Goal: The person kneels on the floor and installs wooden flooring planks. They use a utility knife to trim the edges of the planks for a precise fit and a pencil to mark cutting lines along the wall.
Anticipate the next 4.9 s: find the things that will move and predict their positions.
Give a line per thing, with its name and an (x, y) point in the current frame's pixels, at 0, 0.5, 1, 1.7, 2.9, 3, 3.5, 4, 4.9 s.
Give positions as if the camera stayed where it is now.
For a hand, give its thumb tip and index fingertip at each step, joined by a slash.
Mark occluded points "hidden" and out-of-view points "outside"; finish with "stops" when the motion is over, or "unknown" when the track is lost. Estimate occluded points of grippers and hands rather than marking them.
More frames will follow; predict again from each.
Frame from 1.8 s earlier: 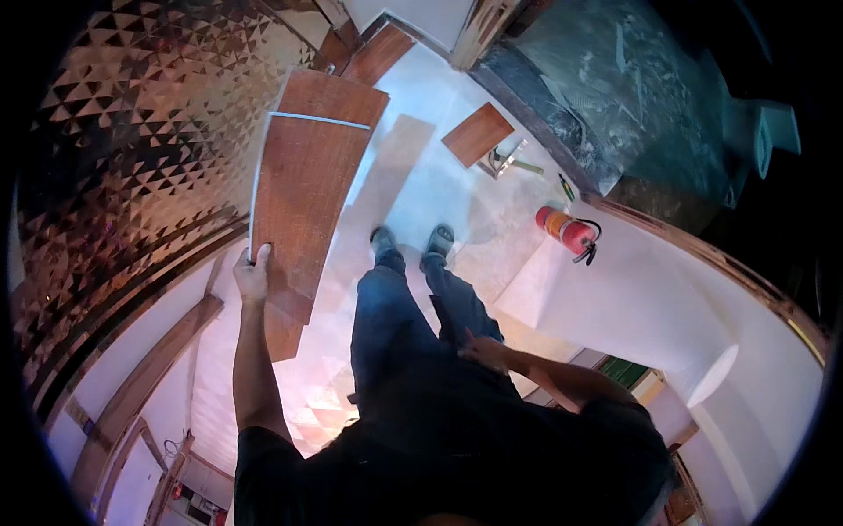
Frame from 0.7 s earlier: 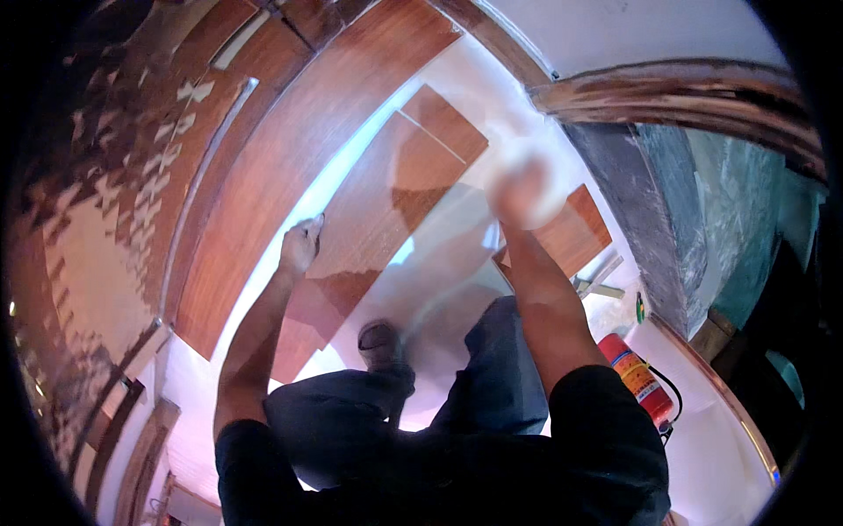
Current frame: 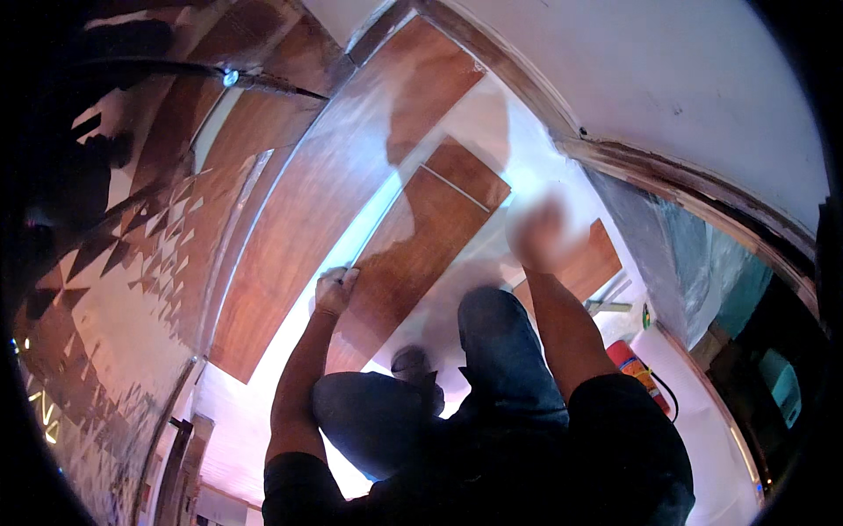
long wooden flooring plank: (411, 252) (379, 312) (350, 451) (354, 487) (354, 487) (354, 487) (395, 434) (398, 393) (403, 302)
shorter wooden flooring plank: (408, 256) (388, 288) (363, 357) (371, 402) (371, 404) (366, 430) hidden hidden hidden
red pencil: hidden (554, 199) (541, 232) stops
left hand: (355, 270)/(346, 279) (361, 264)/(354, 269) (341, 370)/(331, 363) (334, 387)/(335, 376) (350, 439)/(349, 435) (340, 434)/(341, 429) (301, 402)/(305, 393) (283, 385)/(291, 373) (284, 369)/(293, 357)
right hand: (533, 213)/(547, 194) (536, 208)/(549, 191) (464, 201)/(474, 185) (471, 274)/(489, 278) (444, 274)/(441, 276) (440, 276)/(438, 278) (439, 282)/(434, 287) (444, 263)/(444, 265) (452, 242)/(451, 236)

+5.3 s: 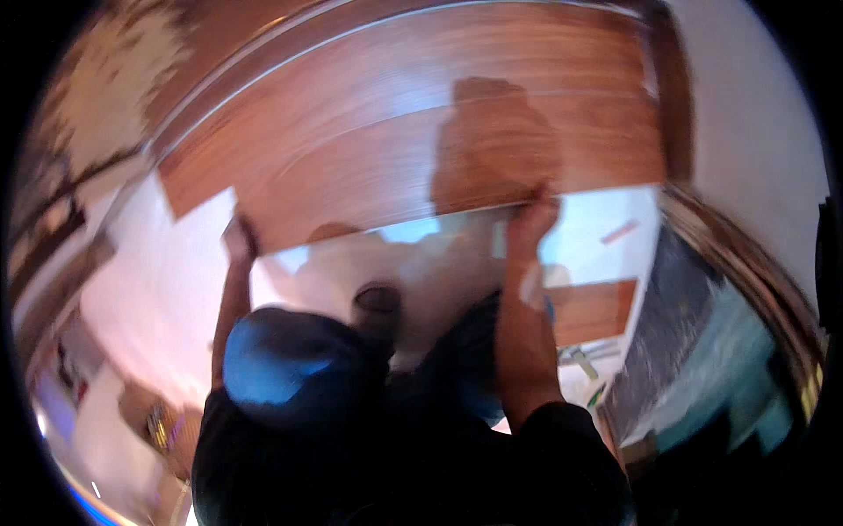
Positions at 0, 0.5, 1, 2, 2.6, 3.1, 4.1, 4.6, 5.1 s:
long wooden flooring plank: (441, 164) (355, 209) (347, 210) (628, 156) (628, 135) (620, 133) (610, 147) (517, 155) (392, 183)
left hand: (235, 221)/(249, 226) (250, 210)/(263, 224) (251, 213)/(262, 227) (521, 109)/(550, 96) (519, 116)/(538, 100) (516, 115)/(538, 102) (521, 106)/(537, 100) (516, 101)/(543, 100) (413, 151)/(422, 117)
right hand: (548, 183)/(536, 174) (568, 183)/(559, 178) (567, 182)/(556, 177) (525, 189)/(517, 190) (517, 196)/(515, 192) (520, 194)/(515, 191) (522, 188)/(519, 214) (515, 191)/(520, 209) (438, 213)/(433, 230)

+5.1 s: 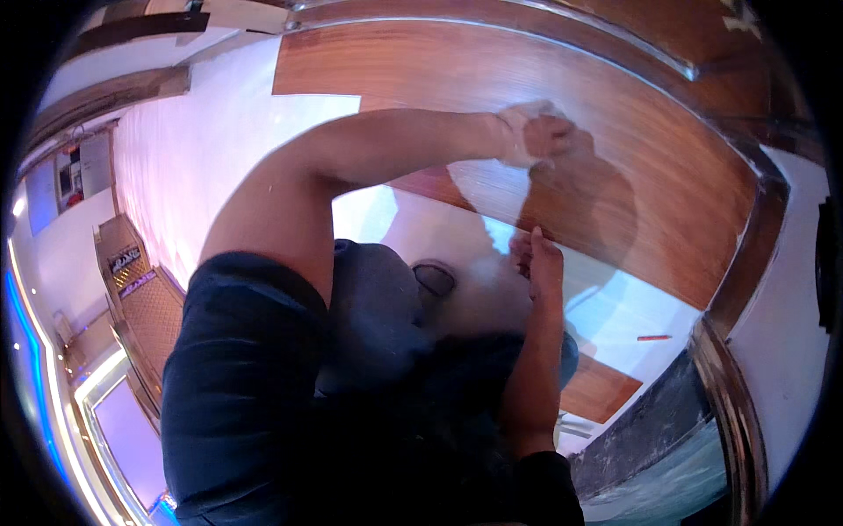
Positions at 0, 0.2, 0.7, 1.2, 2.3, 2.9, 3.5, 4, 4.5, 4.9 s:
long wooden flooring plank: (540, 184) (523, 181) (545, 188) (564, 189) (547, 187) (575, 200) stops
left hand: (554, 167)/(578, 145) (539, 123)/(543, 86) (534, 114)/(539, 83) (362, 146)/(353, 136) (360, 137)/(356, 135) (542, 216)/(584, 184) (545, 175)/(569, 147) (364, 247)/(396, 247) (332, 265)/(349, 277) (357, 253)/(368, 280)
right hand: (536, 231)/(520, 242) (543, 232)/(524, 240) (532, 228)/(518, 242) (637, 268)/(663, 278) (638, 264)/(662, 273) (632, 260)/(656, 268) (637, 264)/(660, 268) (557, 439)/(561, 446) (541, 436)/(542, 440) (541, 447)/(544, 457)

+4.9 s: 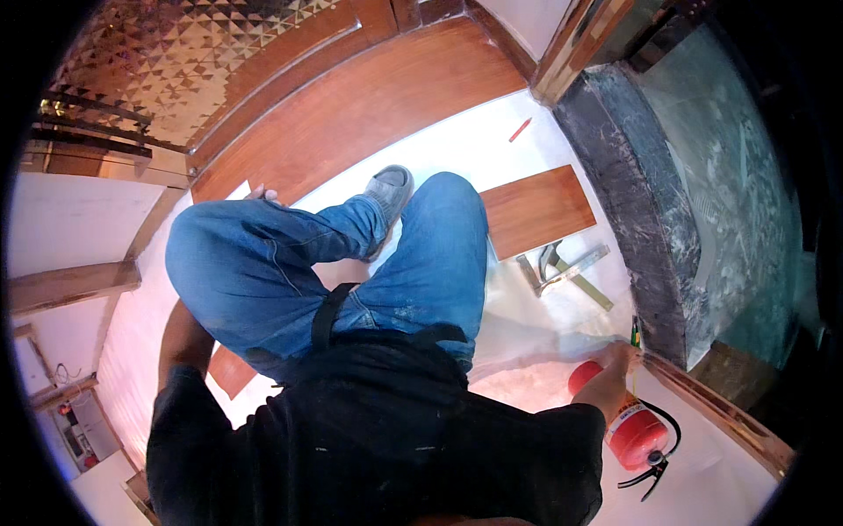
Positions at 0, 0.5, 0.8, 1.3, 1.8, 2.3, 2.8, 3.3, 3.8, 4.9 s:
green utility knife: (635, 334) (626, 335) (605, 318) (550, 148) (483, 41) (463, 17) (461, 15) (474, 24) (499, 49) (506, 79)
left hand: (261, 184)/(273, 194) (307, 162)/(314, 176) (330, 167)/(341, 183) (434, 151)/(441, 162) (464, 52)/(465, 53) (469, 26)/(463, 24) (465, 36)/(462, 36) (467, 29)/(460, 28) (466, 28)/(458, 26) (484, 116)/(483, 111)
right hand: (619, 346)/(632, 351) (616, 346)/(626, 352) (602, 331)/(617, 338) (570, 186)/(582, 186) (514, 92)/(523, 90) (469, 47)/(481, 36) (464, 45)/(477, 37) (478, 63)/(493, 55) (515, 100)/(528, 99) (525, 110)/(533, 117)

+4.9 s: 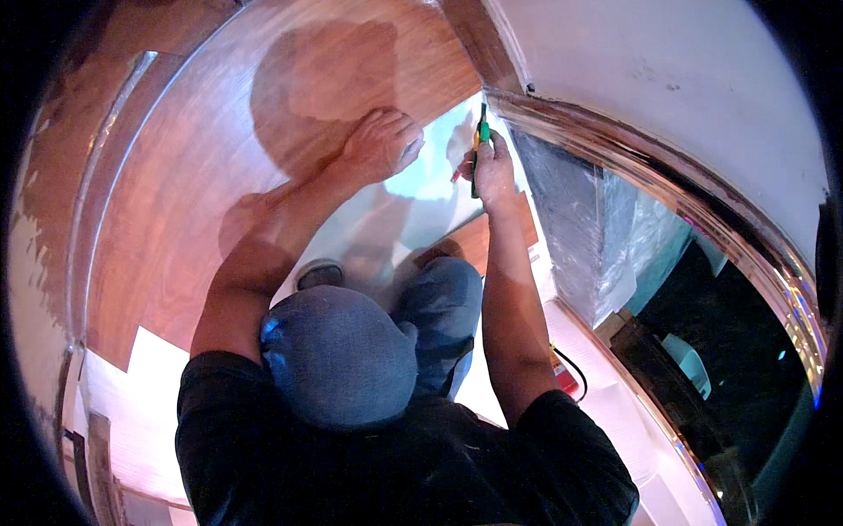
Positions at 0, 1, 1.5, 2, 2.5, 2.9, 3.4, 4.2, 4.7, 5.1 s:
green utility knife: (482, 142) (425, 91) (432, 69) (419, 62) (438, 48) (430, 132) (446, 152) stops
left hand: (416, 144)/(415, 137) (380, 65)/(380, 59) (377, 72)/(380, 64) (373, 73)/(376, 66) (375, 71)/(380, 63) (376, 67)/(380, 60) (506, 91)/(511, 87) (516, 92)/(514, 92) (512, 86)/(518, 85) (437, 128)/(449, 94)
right hand: (480, 138)/(483, 131) (449, 89)/(434, 79) (452, 71)/(440, 56) (447, 64)/(427, 49) (454, 52)/(439, 38) (428, 124)/(423, 124) (464, 246)/(465, 237) (455, 247)/(455, 241) stops

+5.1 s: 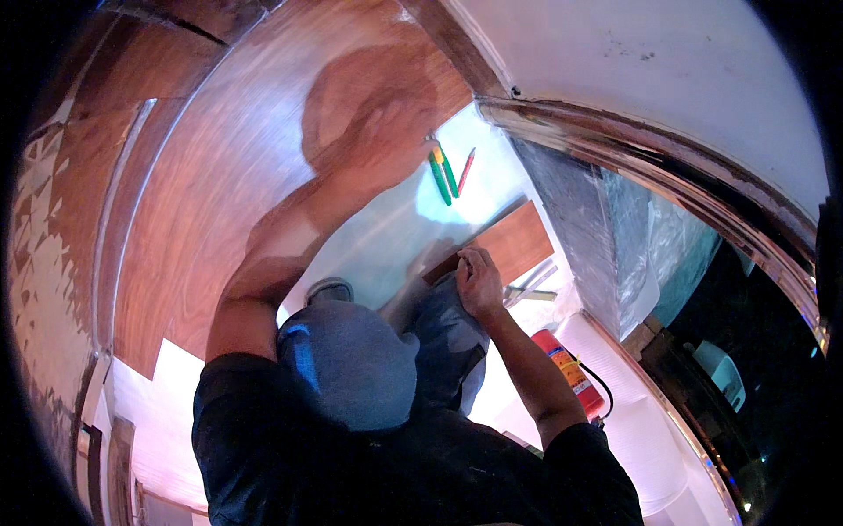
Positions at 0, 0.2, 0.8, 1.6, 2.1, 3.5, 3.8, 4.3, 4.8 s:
green utility knife: (443, 171) (443, 171) (442, 102) (436, 111) (439, 119) (437, 115) (432, 115) (442, 150) (442, 150)
left hand: (430, 144)/(437, 109) (386, 174)/(381, 134) (382, 183)/(380, 139) (379, 188)/(374, 146) (377, 187)/(372, 147) (477, 72)/(500, 57) (478, 74)/(507, 56) (481, 67)/(493, 59) (485, 66)/(490, 64)
right hand: (464, 261)/(464, 253) (453, 233)/(463, 217) (434, 116)/(455, 100) (429, 101)/(433, 108) (445, 100)/(435, 108) (446, 99)/(430, 113) (446, 93)/(425, 103) (483, 113)/(506, 106) (514, 100)/(519, 104)

